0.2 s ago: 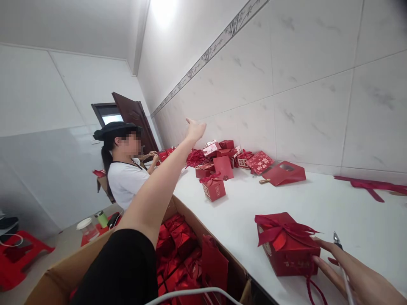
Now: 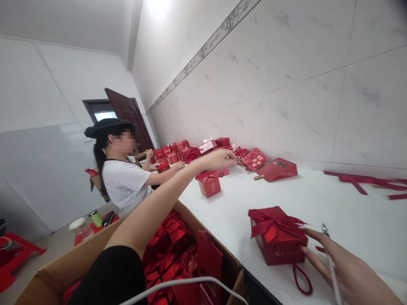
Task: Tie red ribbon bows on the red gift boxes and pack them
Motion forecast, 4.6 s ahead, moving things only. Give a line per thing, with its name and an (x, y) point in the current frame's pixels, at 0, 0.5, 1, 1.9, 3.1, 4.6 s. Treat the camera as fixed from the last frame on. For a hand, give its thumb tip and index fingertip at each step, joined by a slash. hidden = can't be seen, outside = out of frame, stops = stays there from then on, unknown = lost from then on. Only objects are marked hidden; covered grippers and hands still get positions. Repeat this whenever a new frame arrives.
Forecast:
red gift box with ribbon bow and cord loop: (279, 236) (282, 235) (285, 241) (285, 244) (291, 248) (288, 249)
black and white pen: (331, 264) (331, 253) (334, 255) (336, 260) (346, 262) (353, 269)
right hand: (300, 247)/(297, 228) (305, 229)/(299, 214) (309, 232)/(307, 240) (308, 234)/(309, 243) (313, 231)/(318, 247) (309, 241)/(318, 255)

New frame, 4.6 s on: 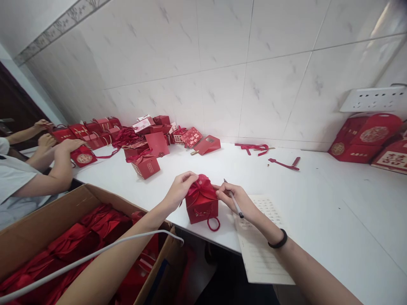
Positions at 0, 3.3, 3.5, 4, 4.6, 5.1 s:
red gift box with ribbon bow and cord loop: (202, 202) (209, 201) (207, 199) (204, 192) (203, 191) (210, 193)
black and white pen: (234, 200) hidden hidden (193, 221) (207, 217) (211, 222)
left hand: (200, 176)/(199, 183) (205, 196)/(205, 194) (205, 189)/(206, 192) (192, 182)/(196, 184) (192, 179)/(199, 182) (206, 191)/(206, 194)

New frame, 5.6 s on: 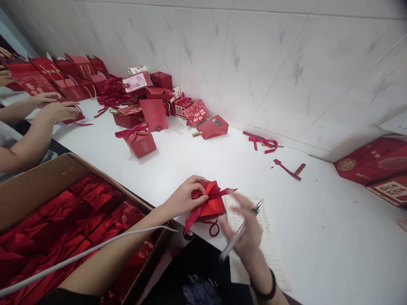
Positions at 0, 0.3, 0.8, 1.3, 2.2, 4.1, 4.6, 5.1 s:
red gift box with ribbon bow and cord loop: (209, 202) (208, 203) (206, 203) (206, 203) (201, 204) (69, 205) (78, 225) (88, 199)
black and white pen: (242, 230) (238, 206) (257, 217) (236, 200) (233, 206) hidden hidden (255, 239)
lined notepad with handwriting: (254, 241) (254, 241) (254, 241) (254, 241) (254, 241) (254, 241) (254, 241) (236, 233)
left hand: (206, 196)/(204, 199) (206, 197)/(204, 200) (204, 196)/(203, 195) (194, 196)/(192, 199) (189, 190)/(184, 194) (44, 208)/(36, 195) (80, 236)/(74, 214) (88, 201)/(84, 186)
right hand: (215, 214)/(220, 208) (224, 194)/(227, 194) (238, 203)/(242, 200) (219, 189)/(221, 187) (218, 192)/(220, 192) unknown

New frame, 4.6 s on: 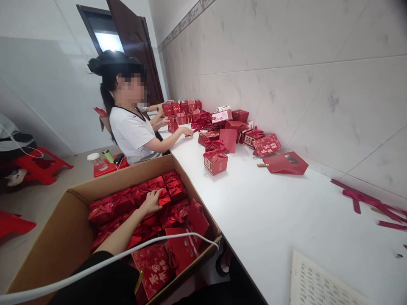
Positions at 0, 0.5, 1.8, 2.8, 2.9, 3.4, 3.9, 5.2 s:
red gift box with ribbon bow and cord loop: (162, 197) (173, 183) hidden hidden hidden hidden hidden hidden
red gift box with ribbon bow and gold label: (216, 162) (216, 162) (216, 162) (216, 162) (216, 162) (216, 162) (216, 162) (236, 204)
black and white pen: hidden outside (315, 237) (316, 237) (316, 237) (324, 239) (329, 239) (278, 200)
lined notepad with handwriting: (324, 286) (308, 291) (275, 238) stops
left hand: (161, 206)/(163, 189) (173, 185)/(174, 174) (269, 202)/(266, 199) (270, 202)/(266, 199) (270, 202)/(266, 199) (269, 203)/(266, 199) (250, 172)/(251, 164) (234, 188)/(225, 184)

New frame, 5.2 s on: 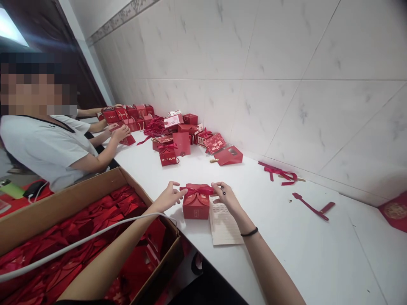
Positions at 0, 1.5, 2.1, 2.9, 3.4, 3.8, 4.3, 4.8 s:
black and white pen: (223, 190) (220, 188) (226, 202) (234, 204) (213, 194) (212, 193) (216, 189) (213, 197)
left hand: (187, 189)/(180, 187) (169, 210)/(170, 204) (200, 190)/(196, 192) (200, 191)/(196, 194) (187, 189)/(185, 195) (187, 190)/(186, 196) (186, 193)/(185, 195) (197, 191)/(198, 192)
right hand: (210, 183)/(213, 187) (211, 185)/(218, 186) (215, 195)/(219, 196) (222, 198)/(226, 199) (202, 188)/(203, 186) (203, 185)/(207, 188) (205, 185)/(211, 187) (204, 188)/(206, 183)

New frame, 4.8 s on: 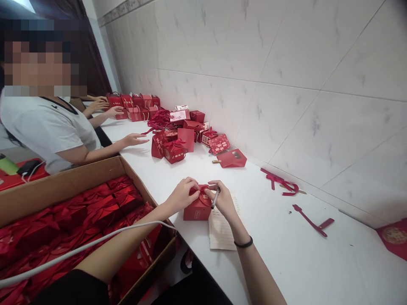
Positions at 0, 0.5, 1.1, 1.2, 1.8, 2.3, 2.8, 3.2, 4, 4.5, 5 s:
red gift box with ribbon bow and gold label: (198, 204) (198, 205) (197, 204) (198, 204) (198, 204) (198, 204) (198, 204) (197, 202) (67, 209) (52, 236) (74, 231)
black and white pen: (215, 199) (217, 198) (213, 200) (212, 199) (219, 198) (215, 197) (216, 196) (239, 195) (247, 202) stops
left hand: (198, 191)/(199, 192) (198, 193)/(199, 194) (198, 193)/(199, 195) (198, 193)/(199, 195) (198, 193)/(199, 194) (193, 188)/(191, 184) (189, 185)/(186, 185) (194, 207)/(200, 184) (33, 211)/(54, 208) (24, 235)/(43, 236) (74, 242)/(76, 217)
right hand: (206, 189)/(209, 185) (209, 188)/(208, 182) (206, 192)/(207, 186) (207, 192)/(208, 186) (209, 192)/(210, 188) (207, 188)/(208, 185) (211, 187)/(211, 186) (236, 192)/(236, 192) (241, 199)/(243, 200) stops

